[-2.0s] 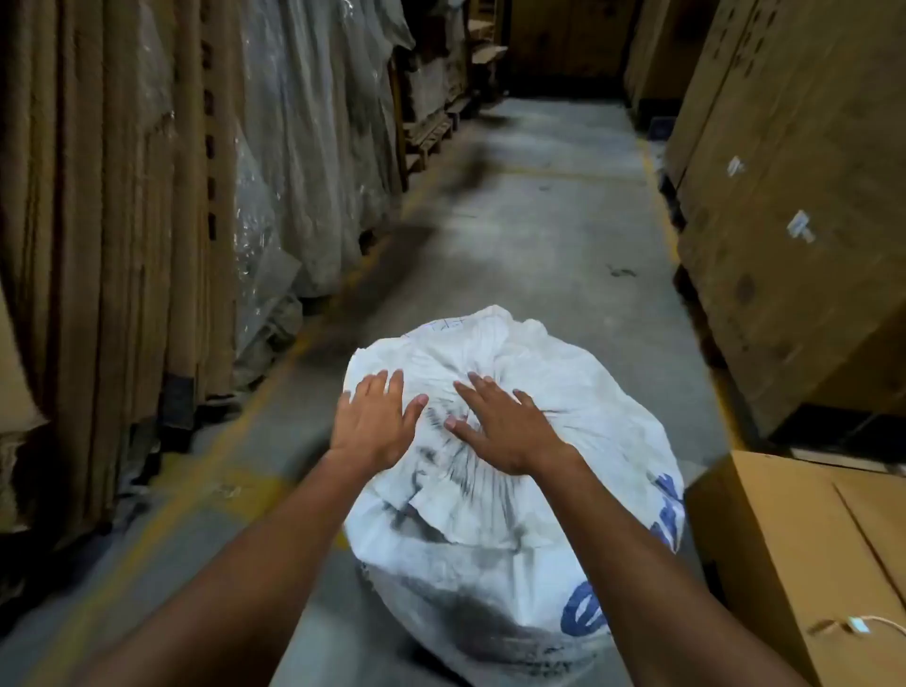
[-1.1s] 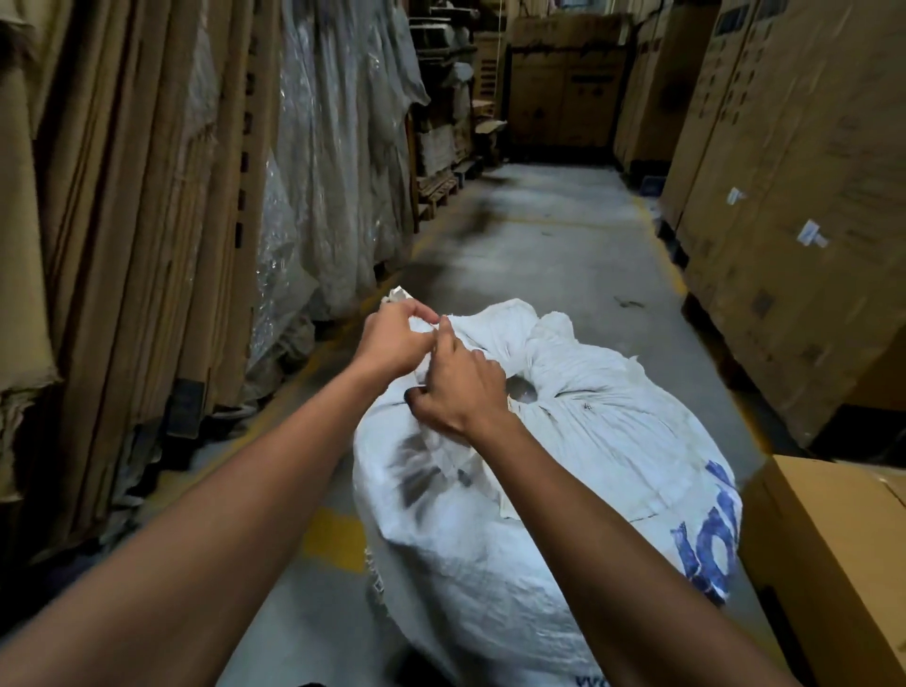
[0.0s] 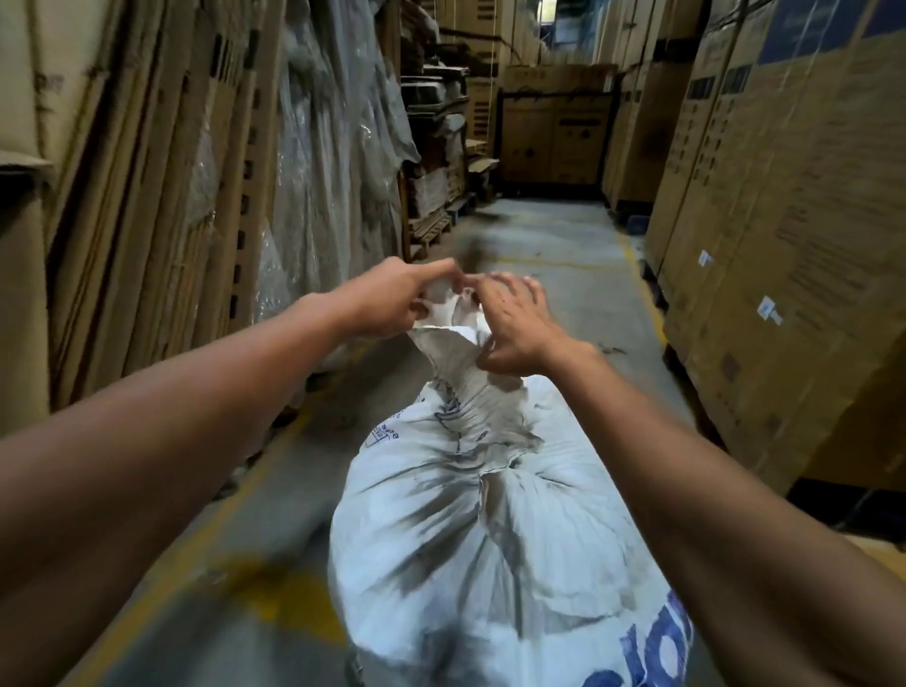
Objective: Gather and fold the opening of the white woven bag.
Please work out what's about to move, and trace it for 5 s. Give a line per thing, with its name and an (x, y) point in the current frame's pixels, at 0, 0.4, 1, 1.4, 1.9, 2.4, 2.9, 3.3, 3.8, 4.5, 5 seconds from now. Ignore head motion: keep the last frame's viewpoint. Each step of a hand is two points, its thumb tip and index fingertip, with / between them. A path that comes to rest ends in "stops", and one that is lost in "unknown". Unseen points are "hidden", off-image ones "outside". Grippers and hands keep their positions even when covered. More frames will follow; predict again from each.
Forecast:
white woven bag: (503, 531) (509, 494) (497, 474) (490, 436) (460, 423) (478, 407) (492, 385) (480, 364) (475, 373) stops
left hand: (421, 308)/(458, 284) (432, 284)/(438, 275) (400, 275)/(426, 276) (449, 236)/(461, 242) (456, 270)/(416, 256) (385, 257)/(403, 248) (365, 222)/(384, 216) (408, 223)/(401, 222) (378, 237)/(386, 233) (365, 242)/(336, 229) (348, 248)/(354, 241)
right hand: (484, 356)/(468, 282) (513, 325)/(509, 298) (511, 337)/(478, 321) (453, 323)/(470, 310) (445, 252)/(476, 270) (459, 243)/(465, 266) (405, 273)/(413, 235) (424, 250)/(431, 251) (420, 248)/(447, 254) (444, 256)/(467, 255) (444, 270)/(465, 254)

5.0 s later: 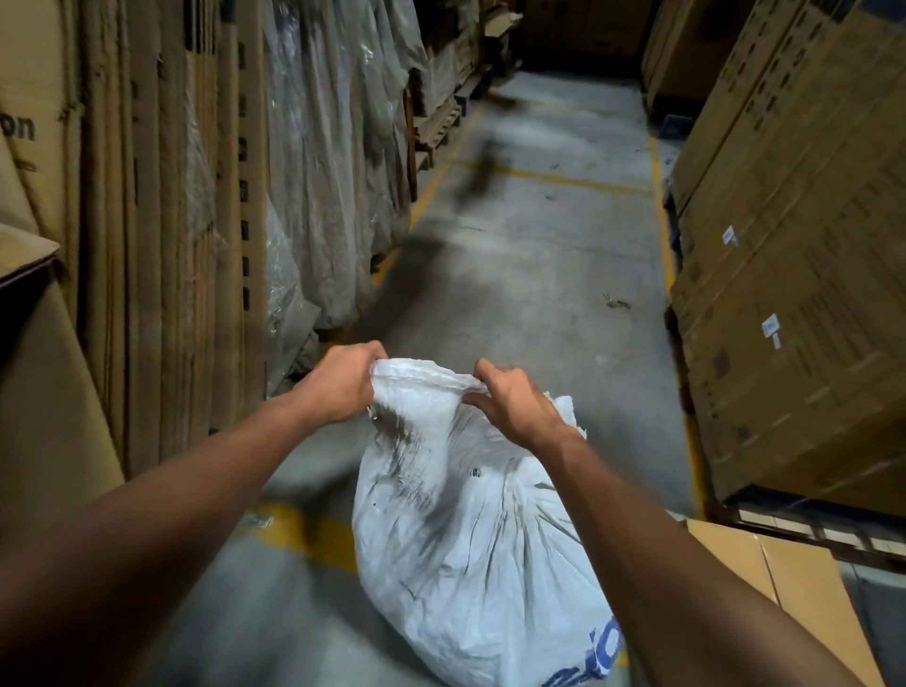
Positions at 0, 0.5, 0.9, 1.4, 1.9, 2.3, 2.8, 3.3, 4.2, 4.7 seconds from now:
white woven bag: (484, 531) (484, 532) (491, 542) (499, 536) (503, 539) (499, 542) (497, 539) (498, 538) (509, 544) (505, 545)
left hand: (376, 378)/(382, 375) (415, 411)/(409, 412) (462, 448)/(483, 449) (471, 412)/(470, 359) (458, 401)/(454, 391) (430, 405)/(435, 395) (429, 396)/(430, 384) (429, 395)/(431, 385) (476, 429)/(503, 417) (472, 412)/(476, 401)
right hand: (465, 396)/(485, 387) (482, 374)/(499, 378) (469, 381)/(487, 384) (469, 395)/(472, 404) (500, 412)/(524, 409) (494, 422)/(513, 407) (503, 409)/(503, 404) (511, 390)/(530, 399) (501, 401)/(500, 378) (506, 429)/(515, 400)

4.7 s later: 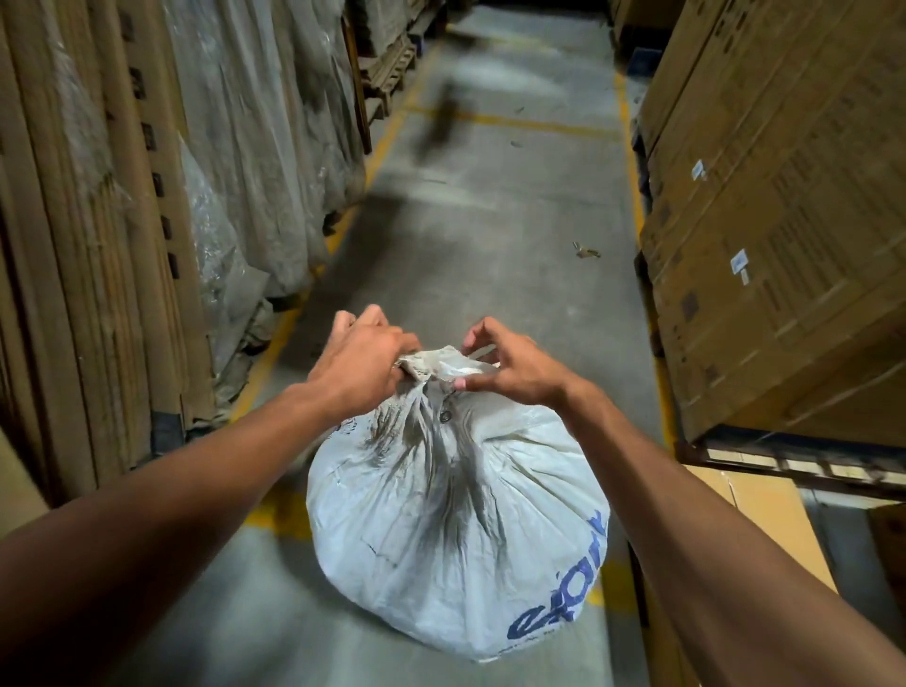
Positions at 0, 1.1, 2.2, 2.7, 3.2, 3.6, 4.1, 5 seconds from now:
left hand: (415, 369)/(419, 357) (391, 385)/(399, 370) (404, 405)/(426, 393) (452, 439)/(466, 432) (425, 389)/(433, 346) (429, 380)/(436, 359) (416, 415)/(470, 401) (453, 401)/(473, 349)
right hand: (453, 386)/(463, 353) (498, 387)/(494, 348) (499, 344)/(513, 356) (469, 353)/(489, 345) (462, 377)/(478, 378) (509, 398)/(493, 380) (509, 350)/(527, 344) (494, 392)/(494, 386)

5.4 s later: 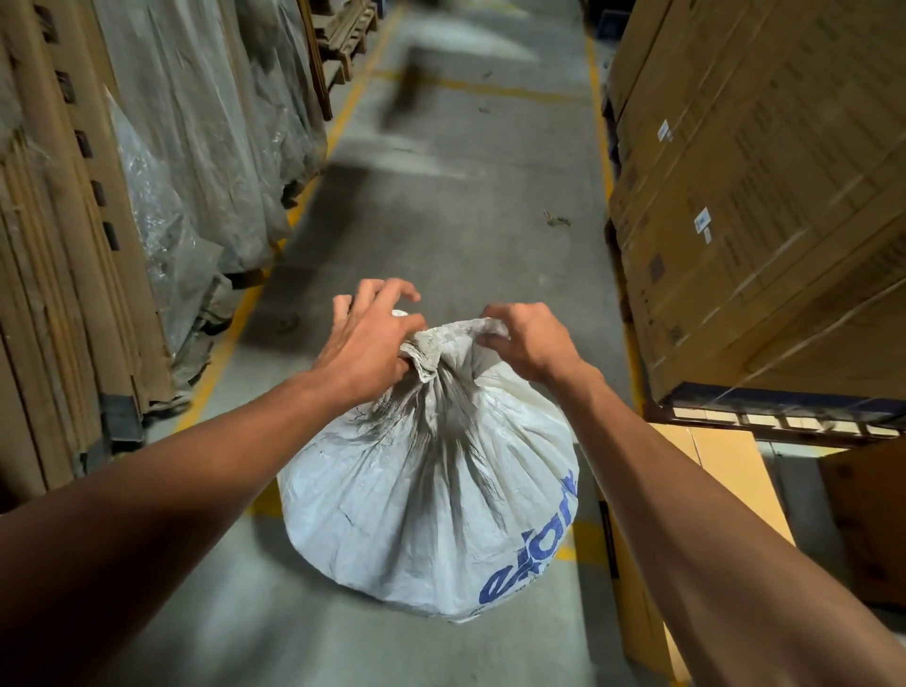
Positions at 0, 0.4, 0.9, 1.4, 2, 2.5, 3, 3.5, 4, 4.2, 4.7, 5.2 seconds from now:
white woven bag: (429, 479) (424, 480) (426, 483) (429, 485) (421, 490) (425, 491) (423, 504) (430, 521) (433, 533) (432, 535) (436, 554) (438, 544)
left hand: (396, 365)/(421, 339) (396, 377)/(442, 351) (433, 372)/(451, 343) (456, 357)/(416, 320) (408, 382)/(474, 381) (447, 382)/(436, 357) (456, 371)/(426, 349) (429, 424)/(450, 401) (458, 402)/(432, 382) (451, 396)/(424, 386) (435, 404)/(427, 413) (426, 461)/(454, 400)
right hand: (479, 337)/(483, 327) (464, 313)/(471, 312) (461, 351)/(456, 335) (403, 384)/(428, 358) (421, 395)/(407, 373) (382, 400)/(446, 369) (421, 401)/(419, 390) (405, 419)/(413, 400) (392, 434)/(452, 406) (408, 431)/(446, 413) (413, 432)/(447, 410) (424, 434)/(439, 406)

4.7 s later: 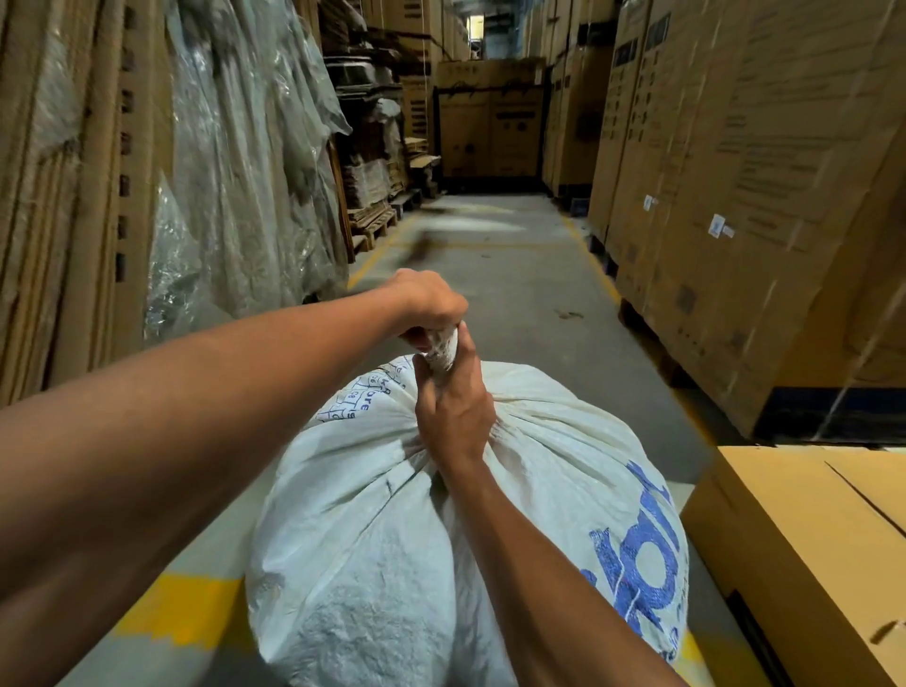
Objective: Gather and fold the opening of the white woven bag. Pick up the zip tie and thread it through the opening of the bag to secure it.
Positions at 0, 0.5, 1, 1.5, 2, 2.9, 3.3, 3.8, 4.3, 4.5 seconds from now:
white woven bag: (464, 527) (467, 522) (467, 529) (469, 535) (471, 546) (554, 544) stops
white zip tie: outside outside outside outside outside outside outside outside (861, 604) (826, 581)
left hand: (448, 311)/(438, 328) (440, 393)/(473, 300) (477, 368)/(454, 347) (494, 366)/(452, 351) (492, 369)/(492, 337) (691, 461)/(677, 456) (858, 604)/(849, 598) (884, 626)/outside (861, 546)/(851, 498) (833, 513)/(839, 515)
right hand: (420, 357)/(465, 320) (437, 366)/(456, 330) (405, 417)/(464, 398) (440, 428)/(458, 415) (433, 409)/(466, 399) (704, 479)/(709, 470) (883, 638)/(852, 586) outside outside outside

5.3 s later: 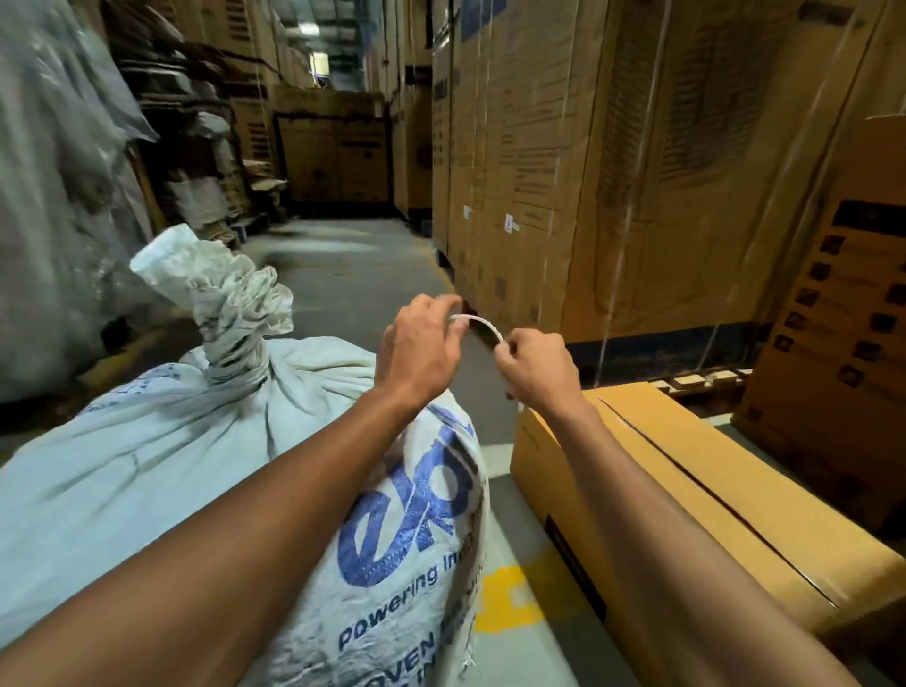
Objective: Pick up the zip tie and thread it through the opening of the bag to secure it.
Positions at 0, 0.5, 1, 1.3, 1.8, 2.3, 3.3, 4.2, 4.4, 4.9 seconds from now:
white woven bag: (255, 503) (255, 503) (240, 528) (252, 529) (255, 523) (256, 530) (272, 522) (270, 535) (270, 535) (252, 538)
white zip tie: (493, 330) (430, 336) (364, 326) (353, 324) (300, 317) (200, 364) (179, 371) (221, 419) (224, 438) (255, 401)
left hand: (462, 316)/(456, 302) (287, 330)/(290, 317) (213, 396)/(216, 393) (181, 387)/(160, 406) (221, 379)/(211, 376) (233, 363)/(214, 358) (169, 372)/(182, 370) (213, 423)/(234, 430) (234, 429)/(258, 419) (245, 406)/(260, 395)
right hand: (501, 343)/(506, 367) (440, 360)/(427, 383) (378, 343)/(377, 350) (362, 337)/(368, 344) (333, 329)/(339, 335) (276, 365)/(265, 369) (226, 364)/(260, 369) (235, 383)/(267, 376) (245, 388)/(270, 378) (307, 407)/(299, 409)

